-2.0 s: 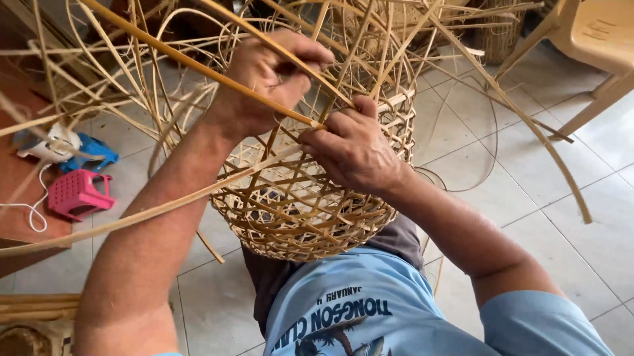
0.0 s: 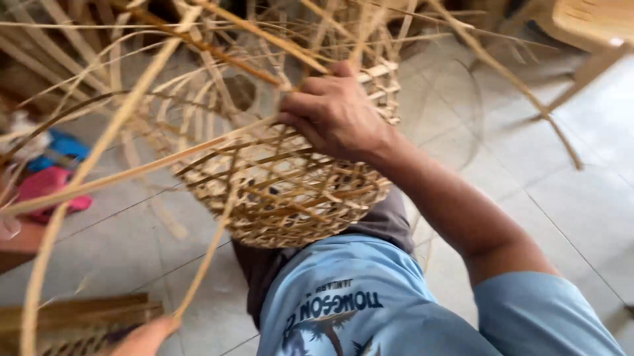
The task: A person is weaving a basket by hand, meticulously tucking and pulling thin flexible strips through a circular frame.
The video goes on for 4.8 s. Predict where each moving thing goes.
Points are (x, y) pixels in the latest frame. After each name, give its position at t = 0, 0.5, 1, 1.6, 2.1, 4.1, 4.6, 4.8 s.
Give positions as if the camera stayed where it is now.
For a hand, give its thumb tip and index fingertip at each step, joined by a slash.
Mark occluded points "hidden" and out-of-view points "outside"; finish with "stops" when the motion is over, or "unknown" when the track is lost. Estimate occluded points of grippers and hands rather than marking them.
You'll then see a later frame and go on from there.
right hand: (280, 117)/(287, 114) (274, 115)/(282, 116) (278, 116)/(286, 117) (276, 146)/(293, 122) (274, 155)/(261, 118) (273, 136)/(250, 107) (273, 143)/(256, 116) (274, 141)/(255, 116)

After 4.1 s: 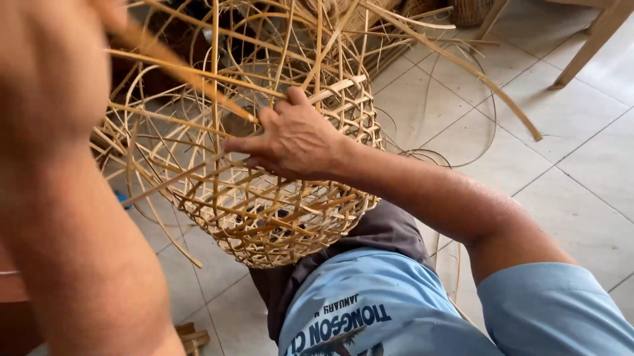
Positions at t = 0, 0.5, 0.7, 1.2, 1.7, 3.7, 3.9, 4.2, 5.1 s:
partly woven bamboo basket: (272, 178) (267, 182) (269, 177) (273, 175) (260, 176) (264, 165) (271, 172) (266, 171) (257, 179)
left hand: (36, 99)/(45, 90) (215, 76)/(206, 74) (212, 97)/(206, 99) (241, 40)/(246, 28) (248, 72)/(269, 21) unknown
right hand: (242, 159)/(218, 136) (238, 167)/(220, 145) (241, 164)/(221, 145) (237, 170)/(218, 150) (235, 170)/(215, 151) (228, 166)/(208, 142) (236, 172)/(218, 151) (238, 178)/(224, 154) (242, 80)/(227, 79)

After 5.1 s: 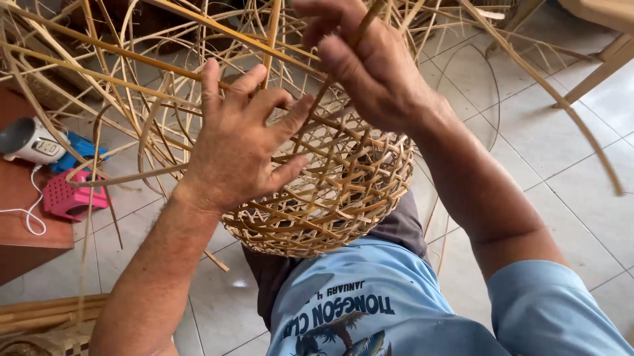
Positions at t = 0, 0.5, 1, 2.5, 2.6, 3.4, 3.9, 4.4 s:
partly woven bamboo basket: (302, 163) (302, 163) (302, 158) (279, 153) (285, 150) (285, 163) (286, 175) (289, 173)
left hand: (311, 154)/(313, 93) (309, 148)/(319, 96) (304, 142)/(309, 85) (308, 139)/(281, 70) (296, 140)/(264, 81) (297, 143)/(286, 115) (282, 180)/(266, 110) (286, 181)/(261, 124)
right hand: (327, 53)/(301, 47) (401, 6)/(381, 77) outside (321, 102)/(305, 58) (326, 104)/(313, 68) (300, 143)/(284, 97) (287, 155)/(251, 119) (286, 145)/(289, 128)

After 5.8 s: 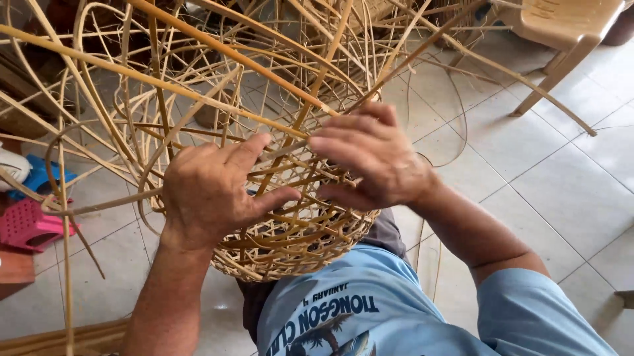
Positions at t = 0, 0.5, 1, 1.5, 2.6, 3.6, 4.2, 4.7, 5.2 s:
partly woven bamboo basket: (282, 188) (281, 189) (283, 193) (281, 188) (281, 190) (268, 189) (289, 189) (293, 183) (296, 183)
left hand: (300, 192)/(258, 130) (270, 146)/(256, 133) (294, 141)/(276, 138) (287, 148)/(268, 152) (295, 147)/(276, 146) (295, 148)/(288, 154) (298, 147)/(291, 149) (289, 145)/(280, 148) (291, 150)/(282, 156)
right hand: (315, 189)/(315, 132) (283, 199)/(283, 101) (335, 160)/(335, 104) (307, 166)/(318, 123) (297, 160)/(293, 137) (304, 160)/(311, 146) (311, 176)/(300, 143) (386, 123)/(405, 79) (368, 135)/(376, 97)

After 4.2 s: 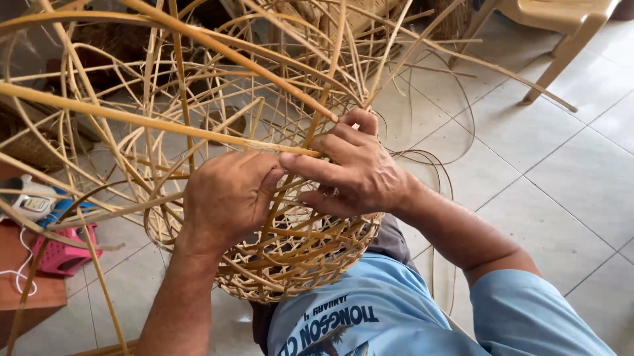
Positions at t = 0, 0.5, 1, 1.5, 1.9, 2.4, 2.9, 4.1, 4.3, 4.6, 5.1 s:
partly woven bamboo basket: (277, 208) (282, 201) (285, 200) (275, 200) (272, 208) (259, 204) (259, 203) (256, 207) (259, 202) (256, 208) (261, 203)
left hand: (281, 166)/(276, 167) (273, 164)/(266, 167) (275, 170)/(268, 175) (272, 158)/(263, 164) (271, 157)/(263, 163) (265, 139)/(251, 152) (278, 141)/(260, 155) (273, 141)/(259, 158) (269, 137)/(257, 151) (273, 140)/(260, 150) (268, 136)/(257, 152)
right hand: (299, 192)/(283, 162) (367, 133)/(380, 89) (352, 145)/(356, 107) (315, 195)/(306, 155) (342, 114)/(322, 94) (256, 88)/(262, 91) (267, 65)/(277, 66) (230, 99)/(253, 48) (249, 87)/(225, 39) (231, 55)/(219, 49) (237, 37)/(222, 16)

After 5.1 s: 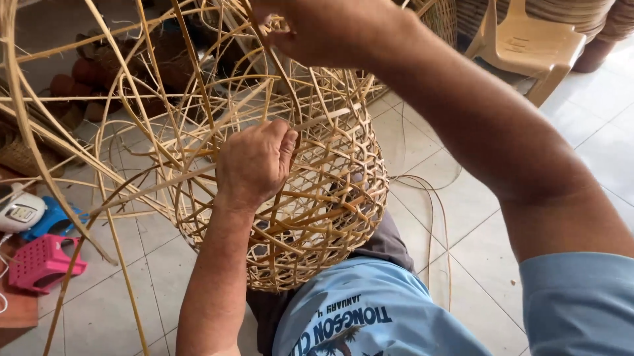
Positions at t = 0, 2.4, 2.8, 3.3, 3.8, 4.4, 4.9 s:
partly woven bamboo basket: (282, 188) (280, 183) (281, 199) (280, 200) (283, 201) (289, 194) (290, 198)
left hand: (291, 128)/(279, 143) (281, 121)/(271, 132) (281, 123)/(268, 143) (282, 133)/(270, 151) (285, 138)/(270, 151) (280, 142)/(273, 145) (284, 145)/(280, 146)

